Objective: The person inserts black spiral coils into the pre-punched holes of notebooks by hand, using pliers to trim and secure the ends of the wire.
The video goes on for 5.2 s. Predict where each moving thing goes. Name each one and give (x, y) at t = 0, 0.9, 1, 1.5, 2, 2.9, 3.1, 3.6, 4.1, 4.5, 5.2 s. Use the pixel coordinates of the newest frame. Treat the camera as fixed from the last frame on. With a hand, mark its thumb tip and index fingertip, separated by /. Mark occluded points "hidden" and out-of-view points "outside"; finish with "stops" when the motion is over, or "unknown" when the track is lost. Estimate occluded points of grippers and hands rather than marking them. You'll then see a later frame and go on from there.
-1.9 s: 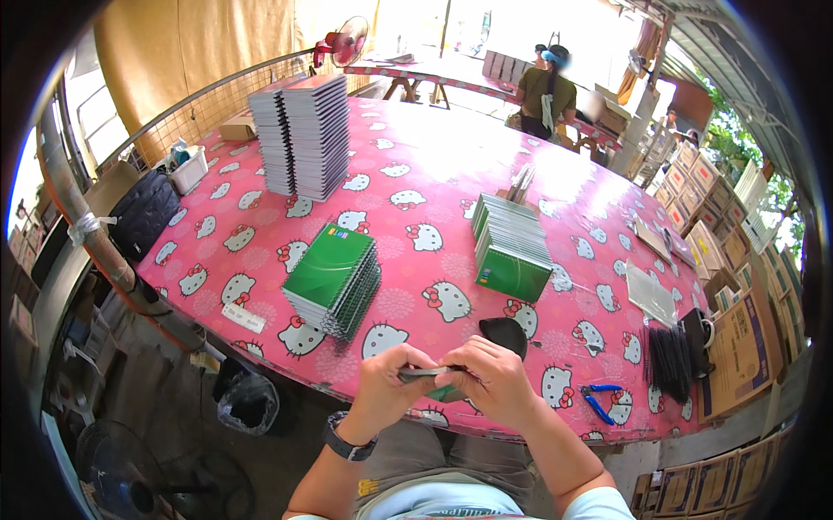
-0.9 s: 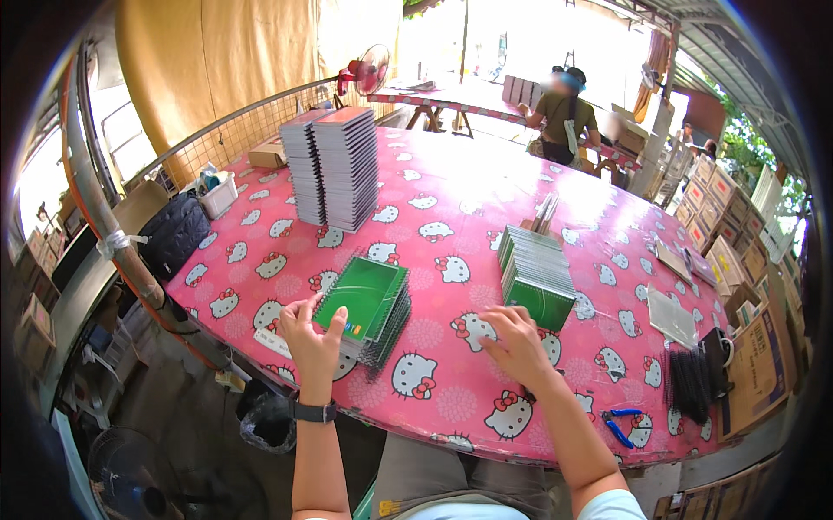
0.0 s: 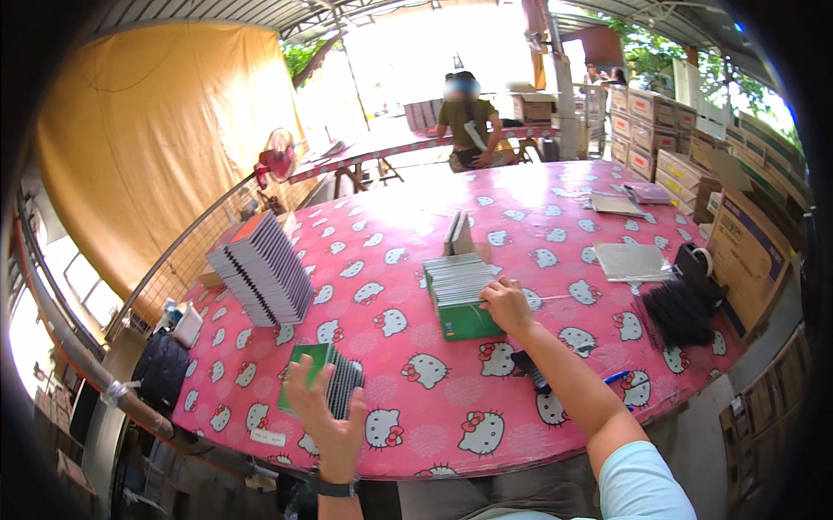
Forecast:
green notebook: (470, 321) (466, 409) (465, 409) (458, 413) (453, 415) (441, 404) (439, 407) (446, 412) (447, 413) (445, 418) (448, 420)
black curved hand tool: (531, 369) (531, 369) (531, 369) (531, 369) (531, 369) (531, 369) (531, 369) (531, 369) (533, 378) (517, 387) (496, 407)
black spiral coil: hidden hidden hidden hidden (643, 305) (508, 388) (502, 395) (499, 412) (516, 426) (522, 434) (497, 424)
left hand: (366, 395)/(322, 362) (479, 415)/(490, 402) (480, 416)/(492, 405) (481, 417)/(492, 406) (477, 421)/(487, 411) (472, 409)/(470, 397) (470, 410)/(468, 401) (485, 421)/(483, 403) (490, 422)/(483, 407) (489, 424)/(482, 410) (470, 430)/(458, 407)
right hand: (482, 307)/(483, 300) (527, 367)/(519, 364) (583, 324)/(581, 325) (638, 323)/(643, 316) (645, 312)/(648, 300) (499, 398)/(492, 382) (493, 404)/(486, 394) (492, 411)/(481, 383) (529, 397)/(530, 365) (514, 410)/(510, 375) (490, 404)/(482, 404)

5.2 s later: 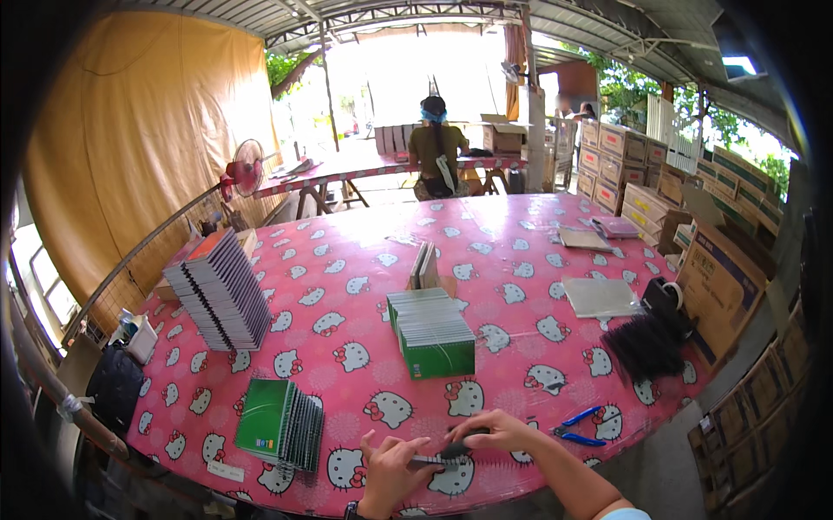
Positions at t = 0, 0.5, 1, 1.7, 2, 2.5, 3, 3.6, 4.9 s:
green notebook: (419, 461) (413, 460) (421, 460) (409, 456) (402, 464) (386, 469) (354, 439) (266, 416) (260, 415)
green notebook: (440, 359) (440, 359) (440, 359) (440, 359) (440, 359) (440, 359) (440, 359) (440, 359) (419, 383)
black curved hand tool: (465, 442) (450, 437) (435, 443) (452, 418) stops
black spiral coil: (469, 461) (463, 461) (458, 455) (415, 445) (415, 455) (384, 459) (393, 449) (297, 426) hidden
left hand: (440, 467)/(427, 445) (417, 451)/(380, 419) (397, 457)/(394, 443) (408, 454)/(401, 441) (408, 461)/(400, 451) (387, 461)/(363, 442) (344, 465)/(333, 446) (232, 429)/(241, 416) (374, 449)/(344, 434)
right hand: (461, 443)/(452, 441) (463, 433)/(441, 433) (447, 436)/(428, 441) (411, 452)/(405, 436) (401, 464)/(406, 448) (388, 458)/(385, 449) (395, 392)/(388, 392) (288, 373)/(284, 374) (445, 385)/(444, 375)

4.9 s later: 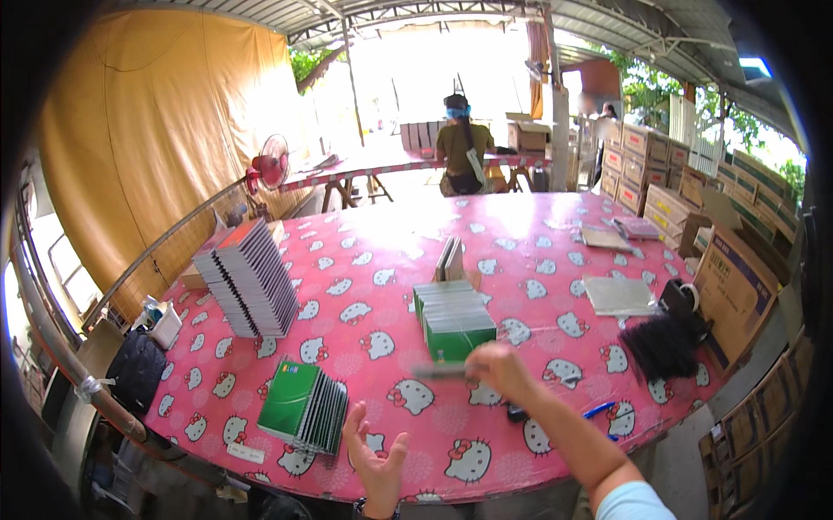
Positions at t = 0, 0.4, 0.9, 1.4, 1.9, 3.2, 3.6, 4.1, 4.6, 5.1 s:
green notebook: (445, 372) (449, 439) (449, 444) (451, 442) (437, 433) (432, 442) (435, 443) (435, 450) (440, 457) (433, 453)
black curved hand tool: (518, 411) (518, 411) (518, 411) (518, 411) (518, 411) (521, 387) (515, 397) (496, 420) (482, 445) (470, 440)
black spiral coil: hidden hidden hidden (635, 352) (558, 374) (506, 446) (503, 451) (483, 453) (461, 459) (470, 457)
left hand: (400, 431)/(372, 416) (431, 445)/(425, 437) (466, 456)/(481, 440) (469, 455)/(484, 439) (455, 436)/(461, 424) (473, 449)/(470, 438) (473, 451)/(469, 441) (456, 454)/(444, 446) (455, 463)/(443, 438) (434, 458)/(414, 446)
right hand: (471, 374)/(470, 365) (470, 424)/(470, 412) (565, 366)/(565, 367) (624, 362)/(629, 353) (558, 384)/(550, 367) (499, 417)/(495, 392) (511, 424)/(511, 386) (497, 437)/(480, 427) (493, 446)/(474, 437) (493, 444)/(470, 442)

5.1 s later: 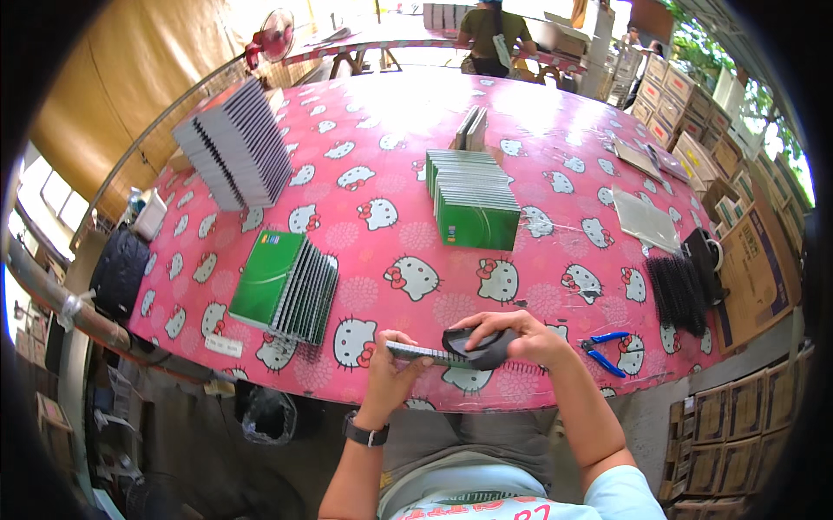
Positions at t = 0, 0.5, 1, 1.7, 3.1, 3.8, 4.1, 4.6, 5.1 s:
green notebook: (429, 355) (440, 358) (432, 358) (394, 376) (261, 286) (268, 279) stops
green notebook: (478, 227) (478, 227) (478, 227) (478, 227) (478, 227) (483, 230) (484, 226) (438, 356) (430, 361)
black curved hand tool: (478, 346) (461, 328) (476, 300) stops
black spiral coil: (469, 363) (465, 359) (431, 344) (417, 366) (252, 283) hidden hidden hidden hidden
left hand: (428, 359)/(407, 342) (435, 358)/(414, 344) (434, 352)/(416, 342) (406, 372)/(402, 361) (247, 292)/(240, 281) (211, 359)/(191, 342) (350, 369)/(326, 350) (415, 367)/(407, 340) (473, 385)/(471, 359)
right hand: (506, 357)/(476, 348) (459, 354)/(453, 325) (433, 358)/(426, 335) (400, 375)/(407, 358) (307, 236)/(307, 224) (493, 223)/(490, 207) (502, 212)/(502, 202) (466, 354)/(464, 345) (545, 301)/(542, 295)

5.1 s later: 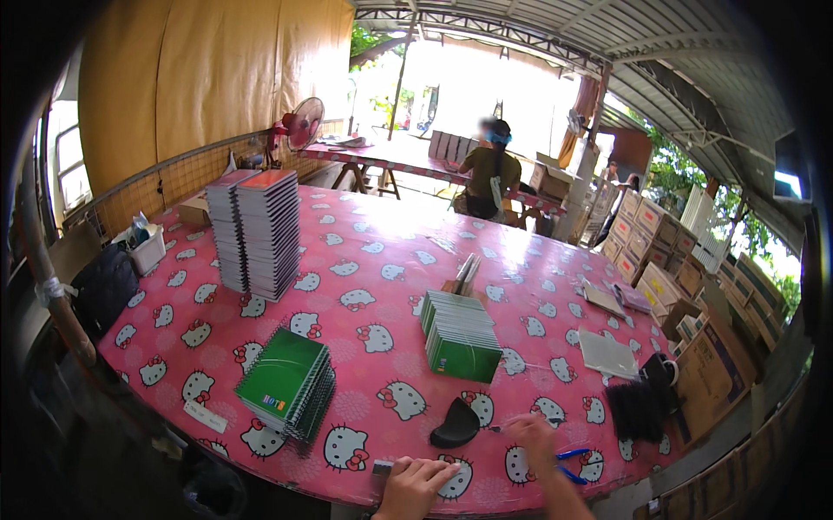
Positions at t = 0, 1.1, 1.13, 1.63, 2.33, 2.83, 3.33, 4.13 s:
green notebook: (414, 469) (399, 470) (395, 468) (391, 458) (399, 457) (401, 457) (402, 460) (387, 460)
black curved hand tool: (456, 424) (456, 424) (456, 424) (456, 424) (456, 424) (455, 424) (469, 453) (433, 450)
black spiral coil: hidden (611, 408) (606, 406) (480, 452) (460, 462) (479, 479) (473, 488) (420, 477)
left hand: (454, 490)/(453, 469) (452, 480)/(457, 471) (446, 477)/(453, 467) (442, 465)/(444, 453) (434, 466)/(436, 458) (446, 477)/(444, 462) (430, 479)/(421, 463) (392, 463)/(367, 429)
right hand: (514, 426)/(511, 421) (620, 384)/(622, 370) (612, 382)/(613, 367) (476, 449)/(469, 440) (455, 466)/(448, 455) (457, 446)/(458, 411) (481, 468)/(461, 458) (444, 467)/(429, 452)

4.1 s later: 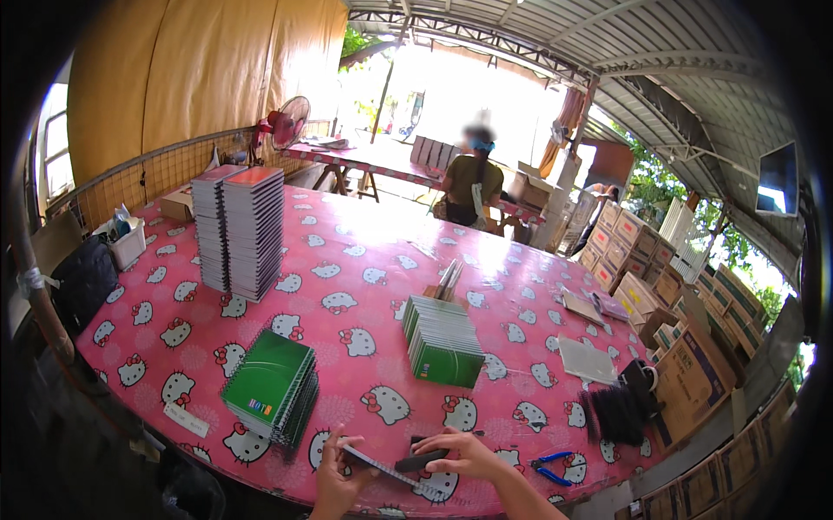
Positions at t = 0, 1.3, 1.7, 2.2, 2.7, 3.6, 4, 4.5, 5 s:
green notebook: (379, 465) (384, 477) (385, 477) (363, 481) (274, 374) stops
green notebook: (448, 367) (448, 367) (448, 367) (448, 367) (448, 367) (456, 361) (417, 472) (409, 475) (410, 473)
black curved hand tool: (423, 455) (423, 425) stops
black spiral coil: (410, 482) (399, 473) (401, 476) (370, 473) (251, 359) hidden hidden hidden hidden
left hand: (381, 468)/(355, 434) (387, 478)/(383, 469) (388, 483)/(387, 476) (379, 475)/(361, 454) (238, 369)/(224, 358) (308, 481)/(272, 444) (404, 477)/(396, 458) (423, 480)/(440, 471) (426, 475)/(440, 468)
right hand: (434, 473)/(418, 457) (392, 480)/(392, 461) (388, 484)/(395, 470) (383, 474)/(388, 462) (319, 332)/(317, 333) (471, 358)/(475, 347) (447, 463)/(447, 457) (548, 406)/(549, 404) (582, 405)/(582, 409)

